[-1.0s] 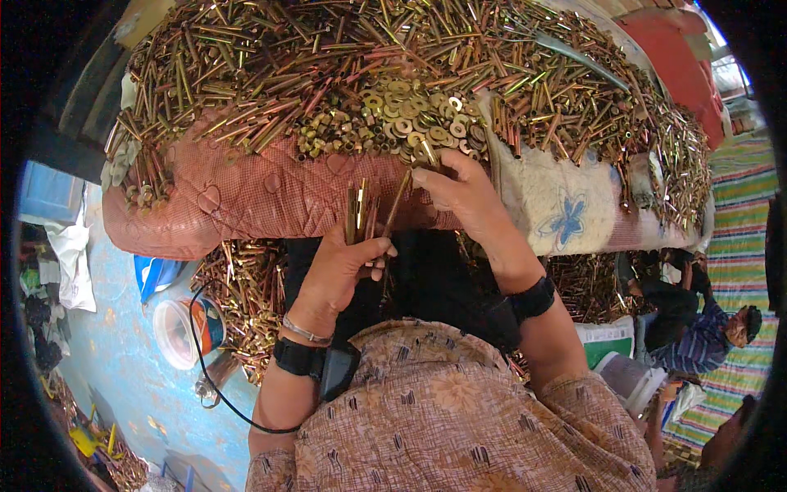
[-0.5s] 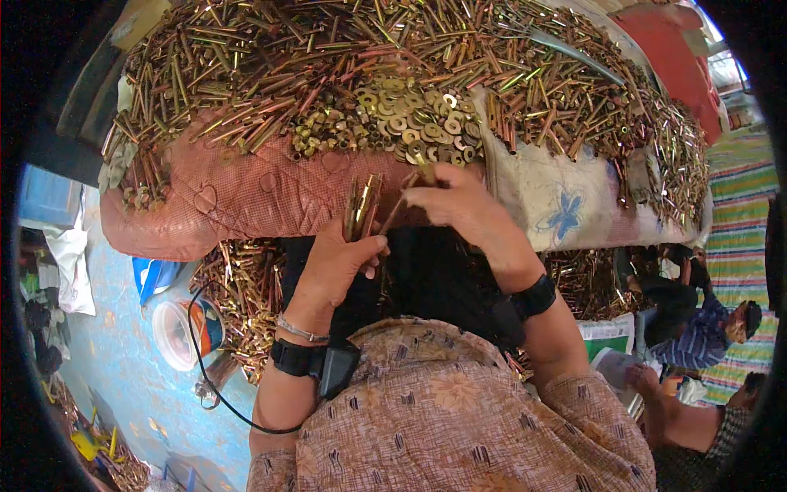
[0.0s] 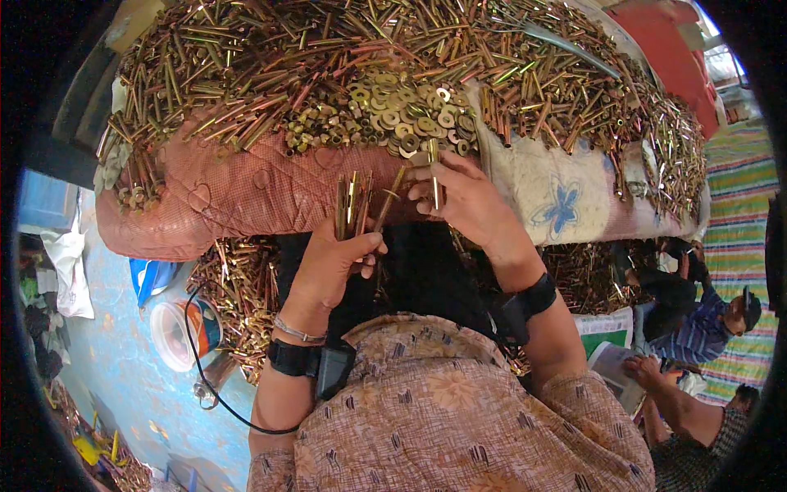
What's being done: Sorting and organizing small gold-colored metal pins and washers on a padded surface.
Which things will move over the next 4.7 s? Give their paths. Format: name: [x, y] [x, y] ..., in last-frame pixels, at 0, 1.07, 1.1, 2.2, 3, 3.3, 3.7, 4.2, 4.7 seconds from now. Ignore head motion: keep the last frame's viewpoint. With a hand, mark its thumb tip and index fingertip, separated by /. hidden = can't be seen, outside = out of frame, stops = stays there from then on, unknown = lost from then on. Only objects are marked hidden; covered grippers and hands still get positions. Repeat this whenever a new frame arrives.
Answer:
bunch of gold metal pins: [352, 207] [359, 206] [359, 205] [372, 238] [374, 256] [373, 254] stops
gold metal sleeve: [434, 175] [408, 177] [405, 180] hidden hidden hidden hidden hidden hidden
left hand: [379, 234]/[373, 225] [385, 235]/[384, 225] [385, 235]/[384, 223] [390, 264]/[388, 244] [383, 273]/[389, 263] [384, 275]/[390, 260] [388, 277]/[392, 258] [392, 278]/[396, 256] [388, 269]/[392, 256]
right hand: [436, 166]/[420, 161] [409, 173]/[402, 173] [404, 177]/[399, 177] [392, 230]/[383, 229] [401, 256]/[383, 246] [402, 251]/[386, 245] [411, 248]/[399, 248] [407, 247]/[396, 239] [403, 250]/[393, 243]

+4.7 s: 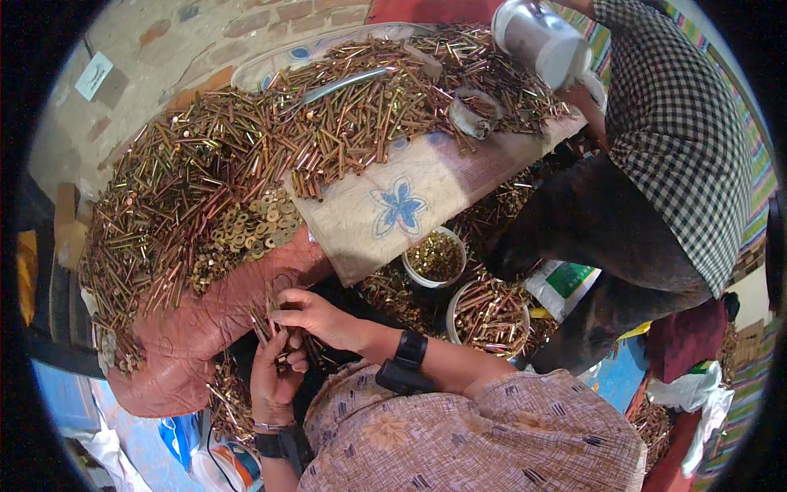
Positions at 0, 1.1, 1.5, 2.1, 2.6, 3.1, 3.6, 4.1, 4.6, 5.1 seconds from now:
bunch of gold metal pins: [264, 327] [267, 325] [266, 326] [267, 326] [267, 325] [265, 323] [262, 325] [261, 327] [246, 333] [231, 328]
left hand: [280, 336]/[282, 327] [279, 332]/[283, 328] [281, 333]/[283, 327] [282, 335]/[284, 330] [280, 332]/[285, 330] [279, 332]/[283, 329] [276, 334]/[279, 331] [275, 336]/[277, 332] [261, 333]/[260, 329] [247, 331]/[249, 331]
right hand: [273, 317]/[271, 317] [281, 314]/[275, 309] [283, 313]/[277, 309] [283, 315]/[278, 310] [284, 315]/[279, 311] [284, 318]/[279, 316] [286, 321]/[281, 319] [286, 323]/[282, 321] [286, 372]/[278, 366] [291, 305]/[286, 302]

